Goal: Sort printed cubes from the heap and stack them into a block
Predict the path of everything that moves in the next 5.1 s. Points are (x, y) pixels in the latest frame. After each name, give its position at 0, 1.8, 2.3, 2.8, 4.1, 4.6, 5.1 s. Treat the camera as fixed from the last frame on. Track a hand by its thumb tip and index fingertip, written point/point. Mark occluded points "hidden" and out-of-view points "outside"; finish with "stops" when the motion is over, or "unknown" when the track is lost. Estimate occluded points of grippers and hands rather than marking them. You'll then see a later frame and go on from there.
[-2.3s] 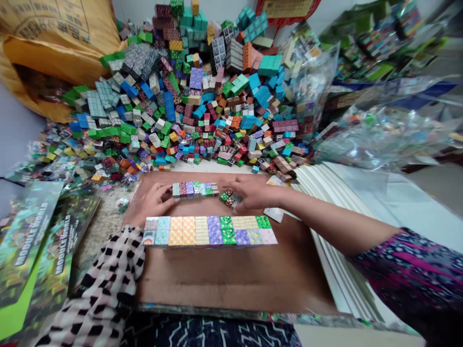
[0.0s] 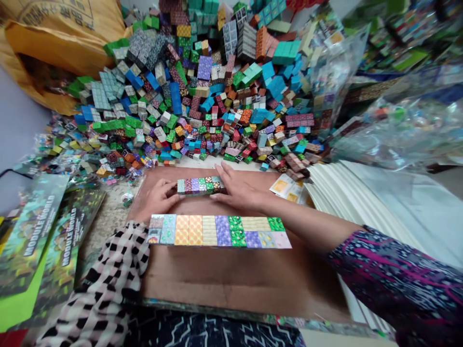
large block of printed cubes: (217, 233) (207, 234) (209, 238) (213, 262) (213, 262) (206, 223) (207, 222)
right hand: (211, 195)/(212, 165) (272, 240)/(242, 210) (276, 239)/(240, 208) (315, 243)/(275, 197) (324, 327)/(318, 255) unknown

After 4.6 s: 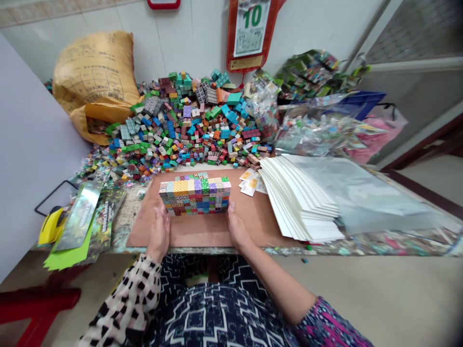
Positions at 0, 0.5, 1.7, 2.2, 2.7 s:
left hand: (155, 207)/(167, 198) (160, 208)/(163, 200) (177, 212)/(177, 197) (179, 211)/(178, 196) unknown

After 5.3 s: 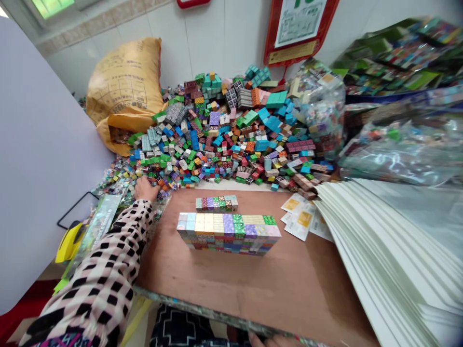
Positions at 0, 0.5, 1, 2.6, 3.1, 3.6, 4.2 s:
grey and purple cube cluster: hidden (147, 180) (164, 244) (173, 255) (173, 255) (173, 255) (171, 252)
red, white and yellow cube cluster: hidden hidden hidden (143, 190) (210, 295) (212, 288) (208, 281)
left hand: (159, 186)/(149, 179) (154, 183)/(147, 176) (169, 248)/(173, 241) (151, 194)/(137, 186) (212, 307)/(207, 271) (188, 282)/(181, 261) (178, 252)/(172, 245)

